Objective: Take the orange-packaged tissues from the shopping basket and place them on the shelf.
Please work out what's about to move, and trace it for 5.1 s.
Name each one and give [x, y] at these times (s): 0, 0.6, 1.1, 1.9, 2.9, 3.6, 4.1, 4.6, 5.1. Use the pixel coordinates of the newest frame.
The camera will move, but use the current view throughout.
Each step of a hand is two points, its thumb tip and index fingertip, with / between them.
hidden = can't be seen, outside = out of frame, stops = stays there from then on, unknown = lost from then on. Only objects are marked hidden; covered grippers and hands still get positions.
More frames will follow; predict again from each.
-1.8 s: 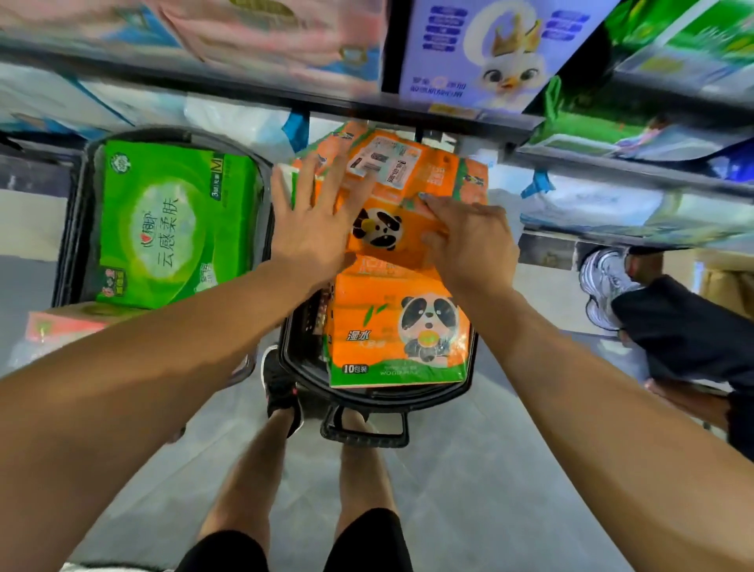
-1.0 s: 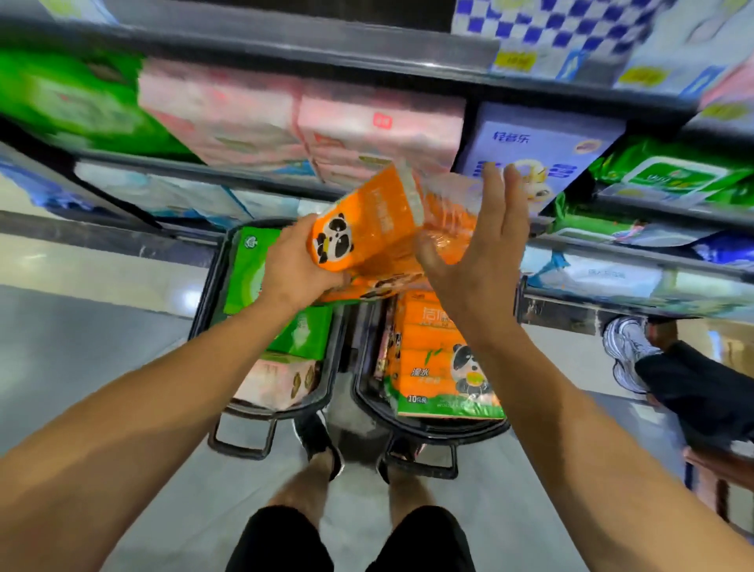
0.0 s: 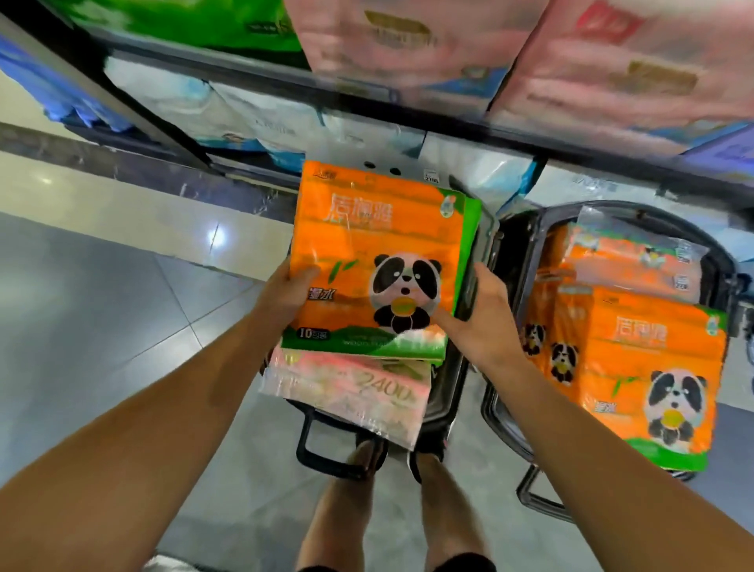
orange panda tissue pack: [377, 262] [362, 253] [403, 263] hidden hidden hidden hidden hidden hidden
left hand: [327, 267]/[324, 258] [329, 290]/[301, 236] [336, 310]/[277, 212] unknown
right hand: [419, 301]/[460, 260] [380, 283]/[427, 242] [461, 305]/[563, 213] unknown

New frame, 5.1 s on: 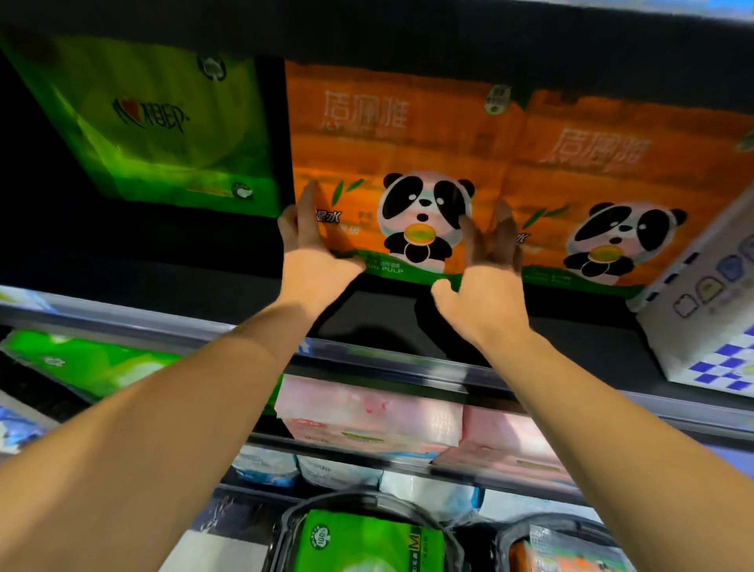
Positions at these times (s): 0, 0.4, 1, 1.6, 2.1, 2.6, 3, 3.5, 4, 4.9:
orange panda tissue pack: [401, 175] [399, 166] [399, 157] [397, 160] [389, 192] stops
left hand: [353, 258]/[313, 185] [348, 265]/[362, 181] [349, 240]/[363, 178] [381, 275]/[372, 230] [443, 368]/[432, 297] outside outside outside outside outside
right hand: [441, 279]/[456, 231] [451, 239]/[414, 182] [449, 235]/[417, 185] [440, 287]/[427, 217] [500, 399]/[512, 320] outside outside outside outside outside

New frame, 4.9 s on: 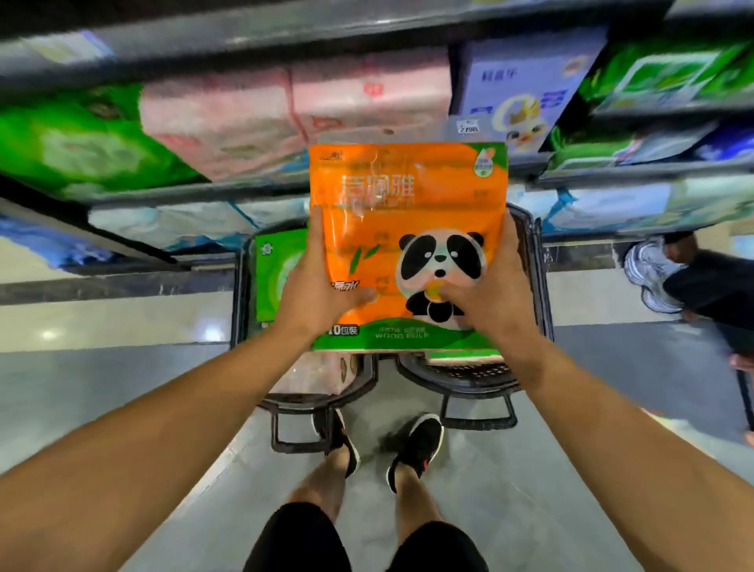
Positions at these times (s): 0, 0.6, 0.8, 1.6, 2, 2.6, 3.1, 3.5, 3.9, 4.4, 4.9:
orange panda tissue pack: [406, 248] [212, 53] outside outside outside outside outside outside outside stops
left hand: [380, 290]/[315, 202] [130, 127]/outside [109, 40]/outside outside outside outside outside outside outside [223, 167]/[217, 106] [357, 313]/[358, 264]
right hand: [433, 283]/[494, 214] [228, 115]/outside [222, 34]/outside outside outside outside outside outside outside [279, 196]/[297, 138] [425, 332]/[438, 286]

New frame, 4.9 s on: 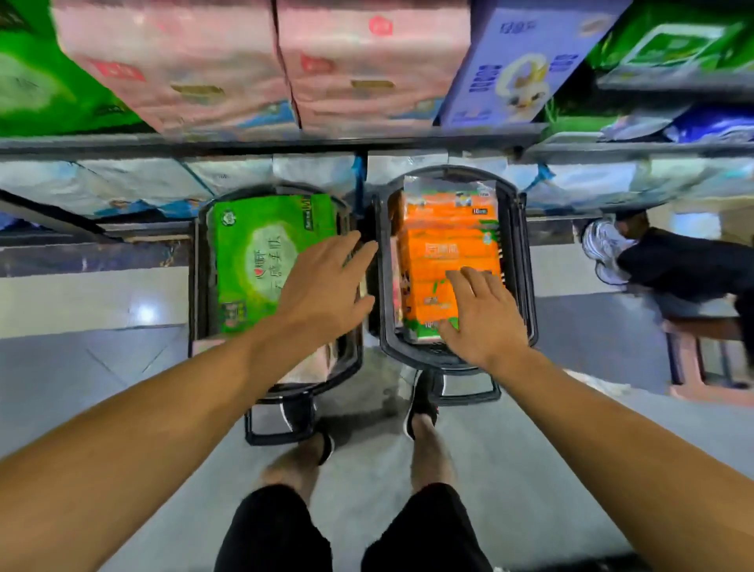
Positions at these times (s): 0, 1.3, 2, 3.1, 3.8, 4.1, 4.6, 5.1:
orange panda tissue pack: [448, 277] [427, 300] [391, 262] [368, 257] [333, 196] [271, 186] [173, 157] [143, 90]
left hand: [368, 297]/[368, 240] [444, 309]/[424, 262] [401, 292]/[372, 234] [350, 285]/[315, 244] [145, 455]/[9, 284] outside unknown
right hand: [440, 316]/[451, 266] [475, 300]/[495, 264] [441, 279]/[467, 238] [404, 281]/[435, 235] [347, 418]/[448, 254] outside/[370, 330] unknown

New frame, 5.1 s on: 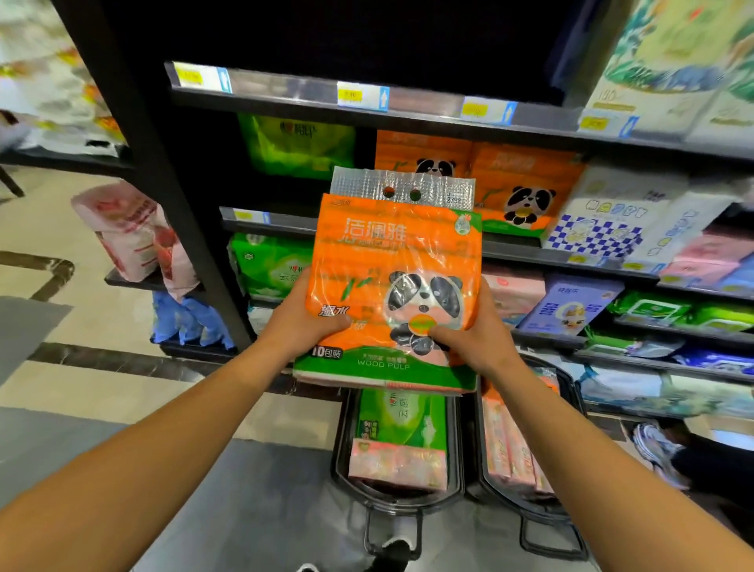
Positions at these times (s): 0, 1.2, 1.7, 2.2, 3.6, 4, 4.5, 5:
orange panda tissue pack: [395, 292] [406, 185] [419, 178] [418, 174] [424, 167] [420, 181] stops
left hand: [352, 317]/[331, 264] [379, 199]/[363, 163] [385, 181]/[368, 149] [381, 193]/[368, 156] [402, 220]/[392, 203] [397, 225]/[390, 206] [405, 260]/[399, 230] [396, 348]/[390, 295]
right hand: [427, 329]/[464, 276] [427, 207]/[462, 171] [436, 190]/[458, 185] [435, 211]/[461, 181] [421, 220]/[431, 206] [424, 226]/[434, 209] [437, 269]/[450, 240] [446, 372]/[463, 324]

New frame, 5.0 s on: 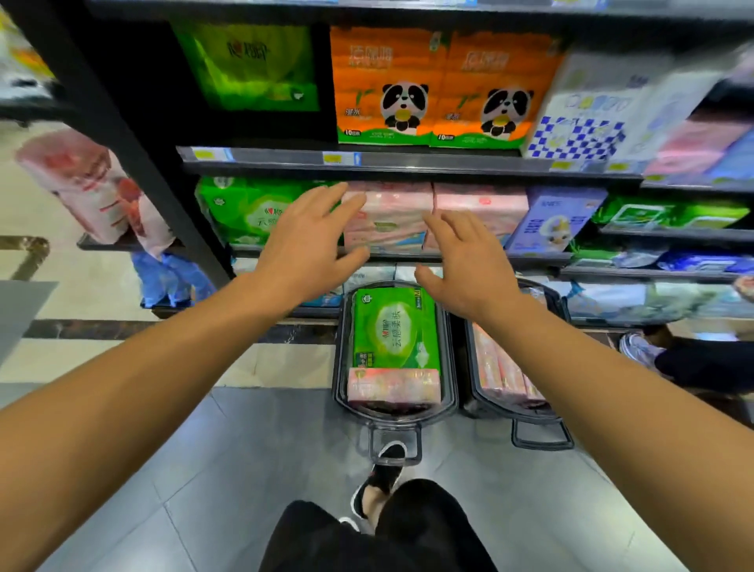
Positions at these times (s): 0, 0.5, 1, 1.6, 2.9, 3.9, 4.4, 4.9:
orange panda tissue pack: [494, 311] [494, 311] [494, 311] [494, 311] [505, 314] [534, 282] [570, 275] [617, 321]
left hand: [364, 248]/[354, 197] [457, 333]/[442, 274] [577, 327]/[555, 283] [546, 287]/[526, 265] [496, 321]/[489, 292] [522, 284]/[508, 252] [555, 266]/[538, 211] [625, 334]/[593, 252]
right hand: [419, 270]/[434, 224] [518, 345]/[526, 283] [638, 336]/[632, 289] [603, 301]/[600, 279] [531, 321]/[525, 297] [567, 279]/[553, 248] [628, 262]/[593, 218] [696, 306]/[663, 232]

